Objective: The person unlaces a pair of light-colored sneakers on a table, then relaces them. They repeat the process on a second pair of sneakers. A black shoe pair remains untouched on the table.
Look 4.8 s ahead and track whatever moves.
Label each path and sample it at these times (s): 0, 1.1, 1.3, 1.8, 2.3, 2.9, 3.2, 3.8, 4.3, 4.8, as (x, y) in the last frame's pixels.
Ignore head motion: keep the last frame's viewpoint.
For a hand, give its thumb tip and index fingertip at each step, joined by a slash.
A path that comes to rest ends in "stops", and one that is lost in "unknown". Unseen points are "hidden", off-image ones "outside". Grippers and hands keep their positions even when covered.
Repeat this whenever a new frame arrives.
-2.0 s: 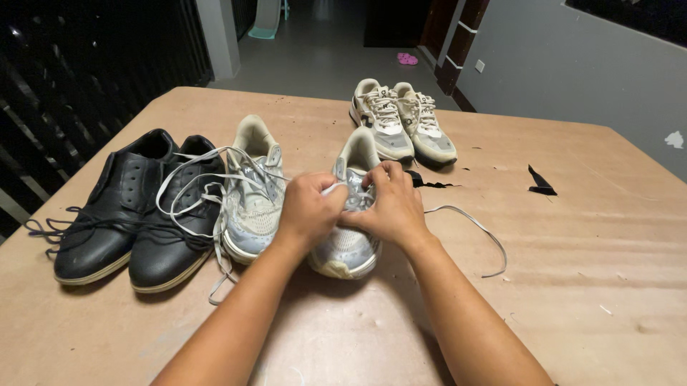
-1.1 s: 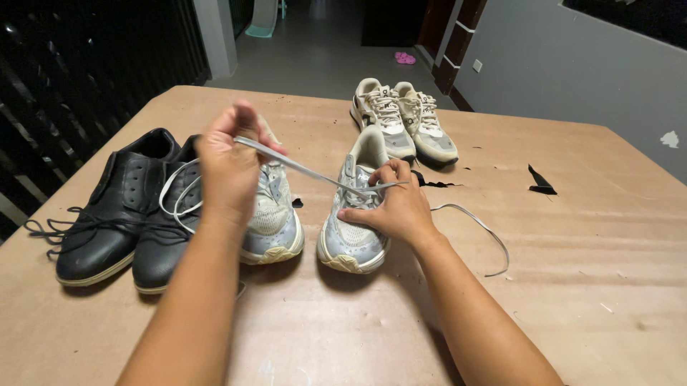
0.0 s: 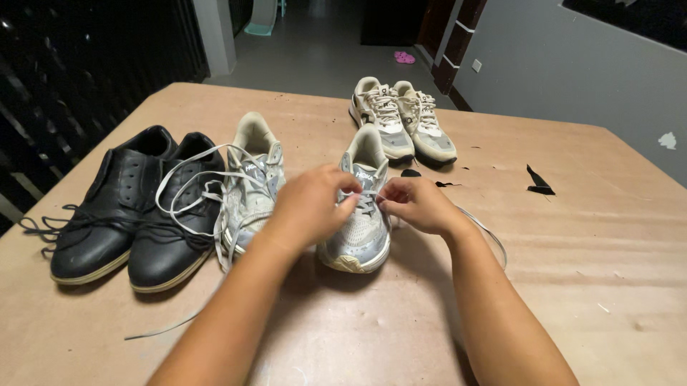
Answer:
white and grey-blue sneaker: (360, 209) (364, 212) (359, 213) (342, 213) stops
light grey shoelace: (365, 196) (360, 196) (359, 213) (357, 196) (336, 190) (324, 188) (298, 147) (386, 200) (362, 156) (259, 133)
left hand: (357, 199)/(356, 191) (356, 188)/(358, 197) (362, 223)/(352, 221) (372, 189)/(379, 198) (295, 125)/(318, 136) (300, 157)/(317, 156) (205, 83)/(243, 97) (360, 225)/(351, 182) (309, 162)/(301, 161) (108, 74)/(151, 84)
right hand: (383, 208)/(382, 205) (364, 237)/(367, 184) (362, 238)/(366, 194) (337, 243)/(347, 175) (332, 236)/(361, 170) (329, 241)/(354, 172) (329, 237)/(356, 171) (381, 168)/(372, 186) (473, 158)/(462, 154) (376, 204)/(357, 197)

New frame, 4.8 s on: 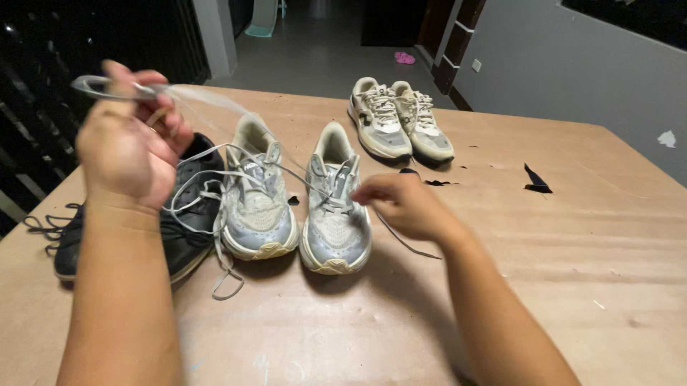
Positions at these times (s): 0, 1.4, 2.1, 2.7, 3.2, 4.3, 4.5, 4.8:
light grey shoelace: (258, 134) (334, 197) (338, 196) (350, 216) (341, 210) (409, 213) (353, 216) (324, 223)
left hand: (111, 77)/(152, 86) (336, 215)/(337, 197) (334, 224)/(336, 193) (334, 224)/(326, 201) (338, 226)/(324, 204) (338, 226)/(325, 202) (329, 222)/(327, 198) (324, 224)/(335, 191)
right hand: (374, 204)/(355, 197) (342, 202)/(337, 199) (343, 210)/(343, 205) (361, 213)/(379, 222) (352, 205)/(367, 190) (429, 163)/(450, 163) (339, 209)/(361, 201) (308, 222)/(304, 223)

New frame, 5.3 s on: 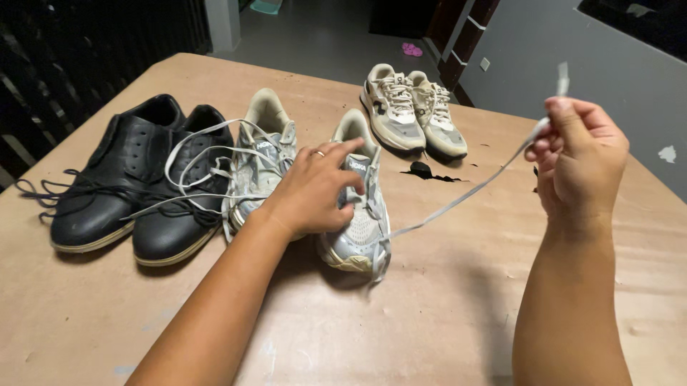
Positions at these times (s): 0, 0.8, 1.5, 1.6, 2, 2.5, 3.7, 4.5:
white and grey-blue sneaker: (357, 204) (356, 203) (359, 203) (359, 203) (360, 201) (356, 205) (365, 190) (363, 202)
light grey shoelace: (456, 202) (340, 164) (349, 173) (349, 170) (357, 179) (367, 189) (396, 198) (468, 161)
left hand: (349, 210)/(355, 197) (360, 206)/(358, 200) (375, 214)/(363, 215) (368, 216)/(358, 212) (371, 211)/(361, 210) (391, 176)/(392, 193) (441, 226)/(445, 248) (374, 229)/(376, 170)
right hand: (553, 97)/(544, 103) (401, 177)/(380, 149) (361, 240)/(361, 173) (360, 238)/(360, 174) (357, 242)/(364, 173) (354, 237)/(370, 172) (368, 223)/(370, 180) (588, 69)/(549, 122)

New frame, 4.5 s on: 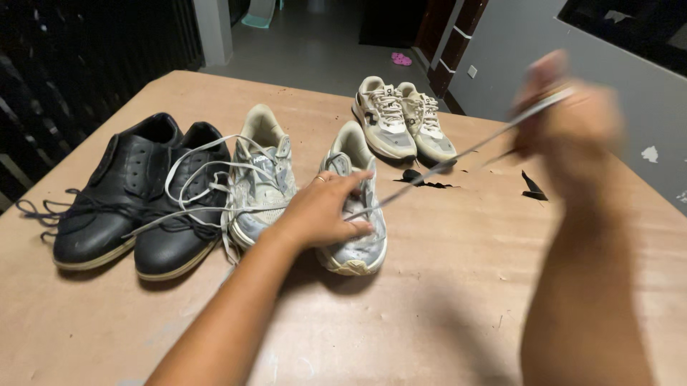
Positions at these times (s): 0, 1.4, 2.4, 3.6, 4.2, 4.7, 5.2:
white and grey-blue sneaker: (353, 206) (355, 208) (356, 202) (358, 199) (358, 198) stops
light grey shoelace: (451, 163) (362, 203) (356, 198) (355, 192) (321, 185) (321, 186) (350, 195)
left hand: (365, 232)/(365, 175) (346, 211)/(344, 204) (339, 182)/(341, 159) (337, 139)/(328, 153) (220, 77)/(234, 100) (229, 106)/(209, 102) unknown
right hand: (554, 74)/(524, 124) (342, 230)/(349, 189) (340, 225)/(351, 185) (344, 215)/(367, 181) (340, 214)/(366, 185) (340, 210)/(369, 191) (349, 205)/(365, 185)

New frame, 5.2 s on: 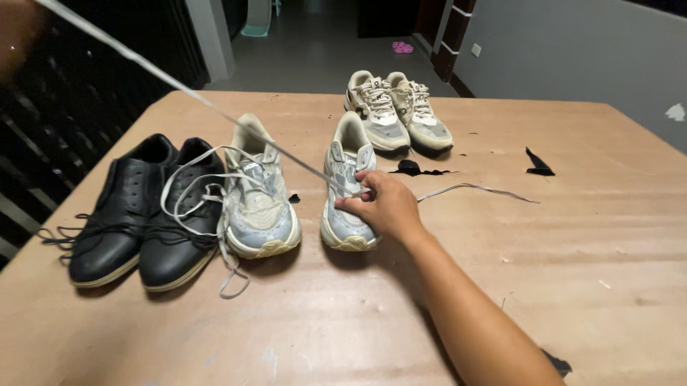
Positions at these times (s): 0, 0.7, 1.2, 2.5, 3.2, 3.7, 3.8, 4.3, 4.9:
light grey shoelace: (334, 194) (364, 199) (375, 200) (363, 197) (361, 199) (356, 196) (360, 194) (362, 203) (357, 199)
right hand: (342, 204)/(357, 182) (376, 198)/(377, 202) (387, 203)/(391, 200) (370, 205)/(374, 200) (364, 200)/(372, 200) (359, 203)/(363, 188) (360, 206)/(359, 186) (361, 206)/(370, 203) (365, 204)/(366, 200)

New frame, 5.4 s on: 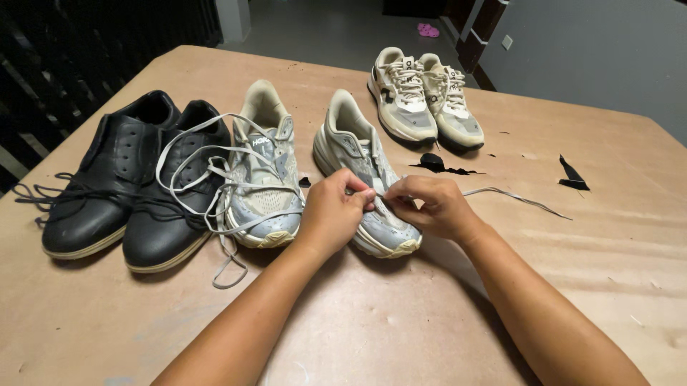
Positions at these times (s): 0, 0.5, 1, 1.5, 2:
light grey shoelace: (379, 197) (393, 201) (399, 200) (399, 203) (400, 187)
left hand: (373, 194)/(367, 196) (382, 216)/(379, 206) (395, 208)/(399, 197) (389, 207)/(389, 200) (403, 196)/(397, 186)
right hand: (394, 208)/(390, 198) (400, 206)/(407, 200) (407, 205)/(410, 199) (408, 205)/(412, 196) (406, 188)/(407, 191)

